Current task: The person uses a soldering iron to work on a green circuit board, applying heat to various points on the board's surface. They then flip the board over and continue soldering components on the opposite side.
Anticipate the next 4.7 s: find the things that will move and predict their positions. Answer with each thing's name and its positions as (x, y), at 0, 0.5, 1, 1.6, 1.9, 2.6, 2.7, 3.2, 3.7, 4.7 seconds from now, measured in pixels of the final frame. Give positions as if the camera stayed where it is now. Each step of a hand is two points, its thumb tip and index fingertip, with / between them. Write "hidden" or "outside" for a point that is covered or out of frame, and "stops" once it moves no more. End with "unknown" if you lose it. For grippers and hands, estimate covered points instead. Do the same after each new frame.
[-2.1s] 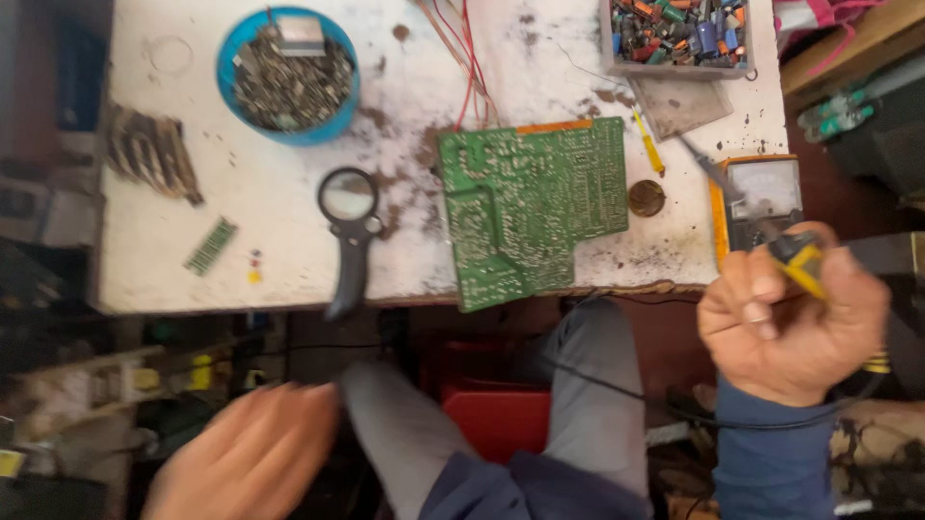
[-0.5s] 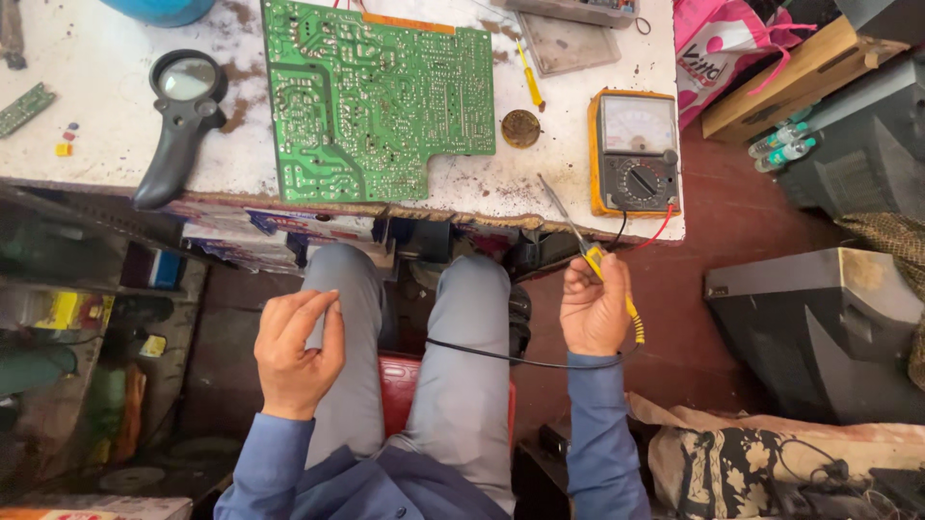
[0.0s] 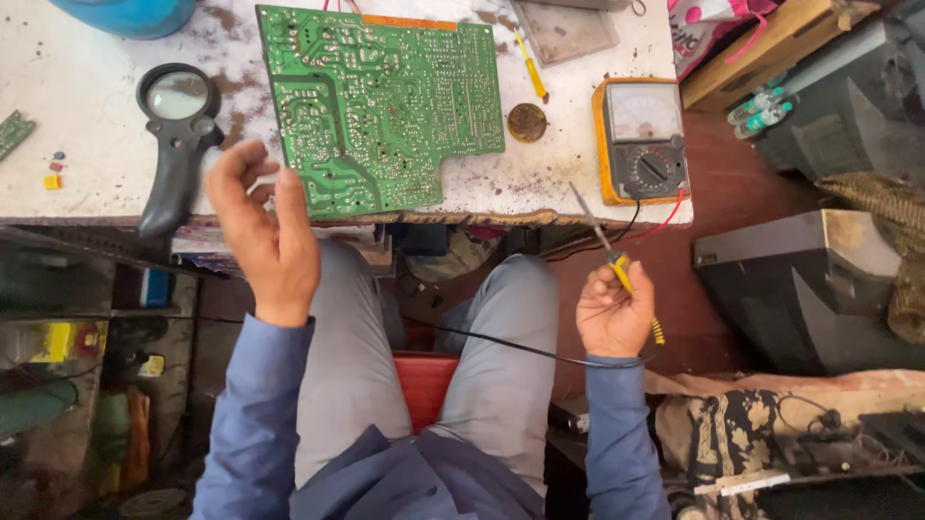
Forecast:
yellow soldering iron: (620, 267) (625, 217) (693, 178) (684, 133) (640, 191) (571, 175) (572, 174) (582, 161) (598, 152) (554, 151)
large green circuit board: (379, 107) (370, 120) (352, 105) (351, 105) (379, 127) (369, 115) (373, 115) (385, 119) stops
orange analog multimeter: (642, 140) (642, 140) (624, 137) (635, 106) stops
left hand: (290, 177)/(259, 155) (265, 110)/(274, 88) (253, 113)/(270, 92) (250, 117)/(266, 96) (260, 124)/(266, 100) (260, 117)/(273, 89) (265, 119)/(276, 92) (269, 127)/(277, 95) (273, 125)/(288, 102) (266, 119)/(279, 95)
right hand: (637, 265)/(621, 264) (638, 210)/(633, 203) (659, 175)/(668, 172) (627, 151)/(661, 128) (642, 207)/(647, 179) (577, 167)/(575, 174) (579, 167)/(576, 175) (599, 159)/(595, 154) (612, 151)/(613, 143) (563, 155)/(569, 140)

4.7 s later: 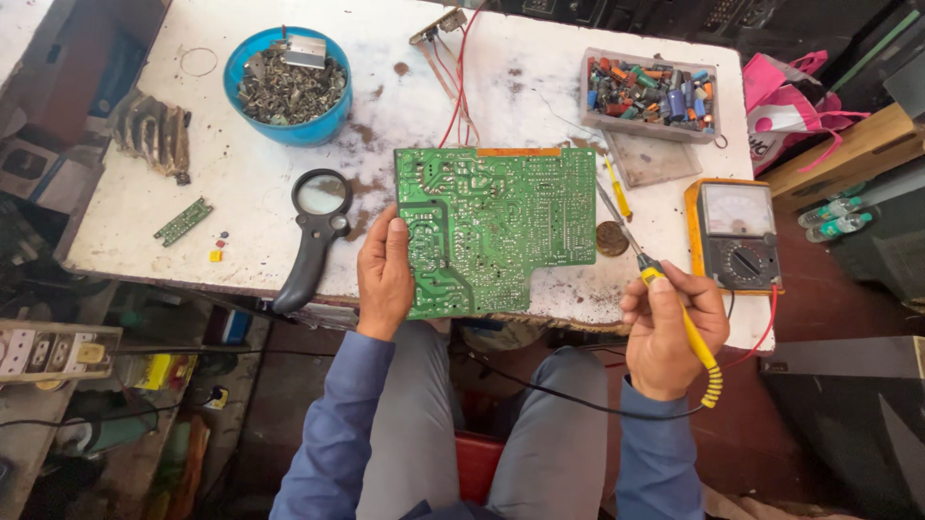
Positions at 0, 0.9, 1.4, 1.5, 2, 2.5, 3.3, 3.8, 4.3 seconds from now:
yellow soldering iron: (652, 277) (572, 265) (551, 248) (546, 248) (534, 252) (530, 255) stops
right hand: (661, 282)/(668, 269) (587, 268)/(585, 258) (563, 252)/(560, 240) (558, 251)/(556, 239) (543, 258)/(543, 243) (536, 261)/(537, 250) stops

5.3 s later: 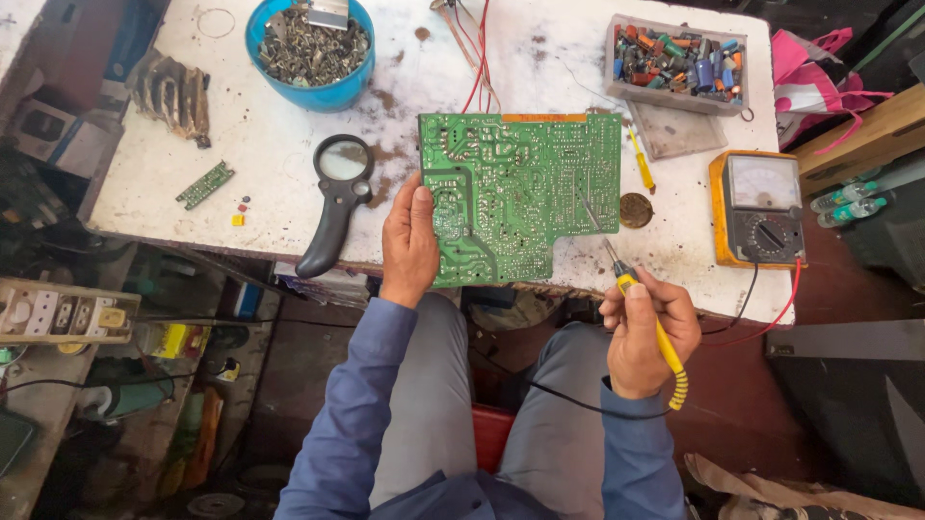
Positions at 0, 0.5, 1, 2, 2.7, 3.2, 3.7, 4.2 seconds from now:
yellow soldering iron: (627, 285) (625, 325) (604, 322) (599, 314) (607, 311) (607, 312) (626, 311) (671, 321)
right hand: (637, 291)/(640, 276) (641, 330)/(638, 316) (618, 328)/(616, 313) (611, 320)/(612, 304) (619, 318)/(619, 303) (621, 319)/(621, 304) (637, 320)/(641, 304) (682, 328)/(685, 316)

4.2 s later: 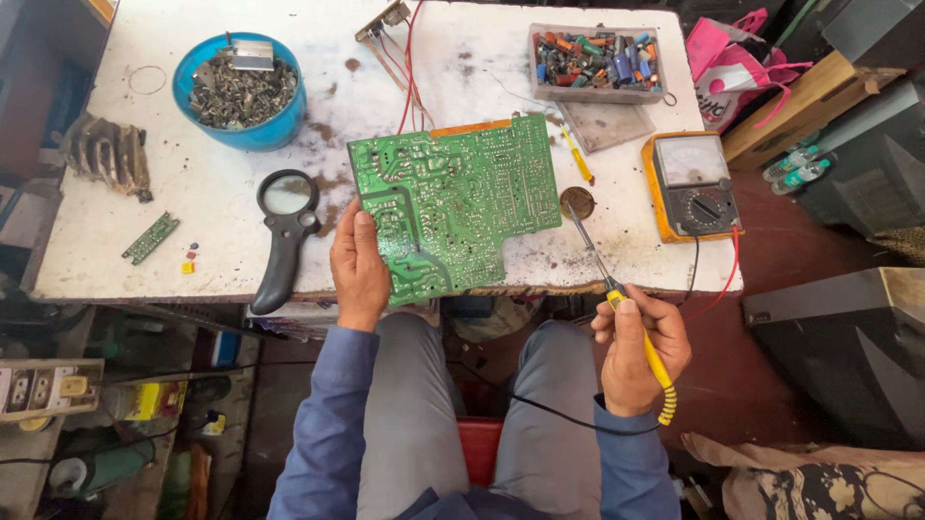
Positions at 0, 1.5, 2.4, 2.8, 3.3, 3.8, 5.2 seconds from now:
yellow soldering iron: (617, 299) (617, 293) (593, 268) (537, 237) (516, 213) (503, 210) (495, 213)
right hand: (628, 304)/(630, 292) (628, 300)/(630, 288) (606, 274)/(606, 260) (551, 241)/(549, 227) (525, 213)/(524, 205) (513, 210)/(511, 200) (495, 224)/(498, 203)

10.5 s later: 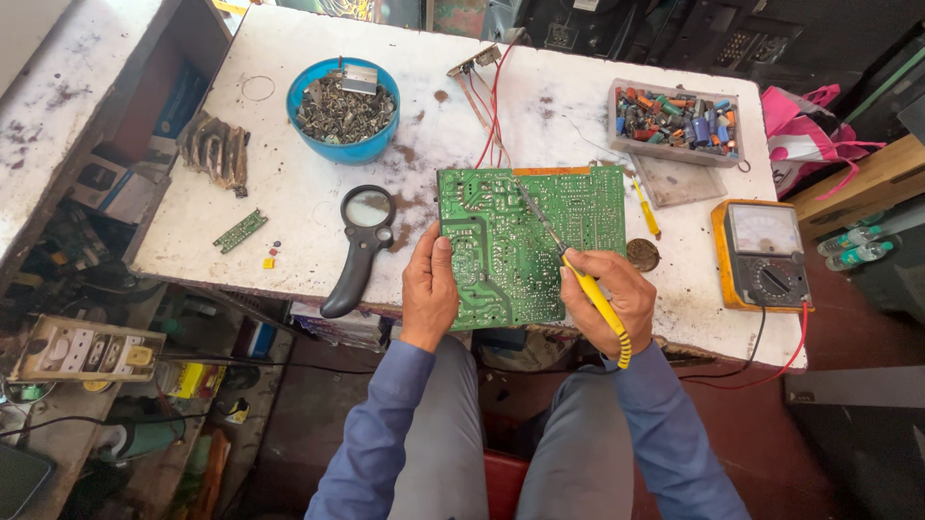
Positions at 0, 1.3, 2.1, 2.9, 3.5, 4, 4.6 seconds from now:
yellow soldering iron: (571, 261) (562, 268) (656, 300) (719, 401) (696, 310) (626, 286) (577, 261)
right hand: (566, 271)/(571, 251) (556, 279)/(561, 258) (662, 307)/(667, 298) (743, 405)/(725, 400) (703, 314)/(705, 310) (642, 290)/(637, 274) (588, 259)/(584, 250)

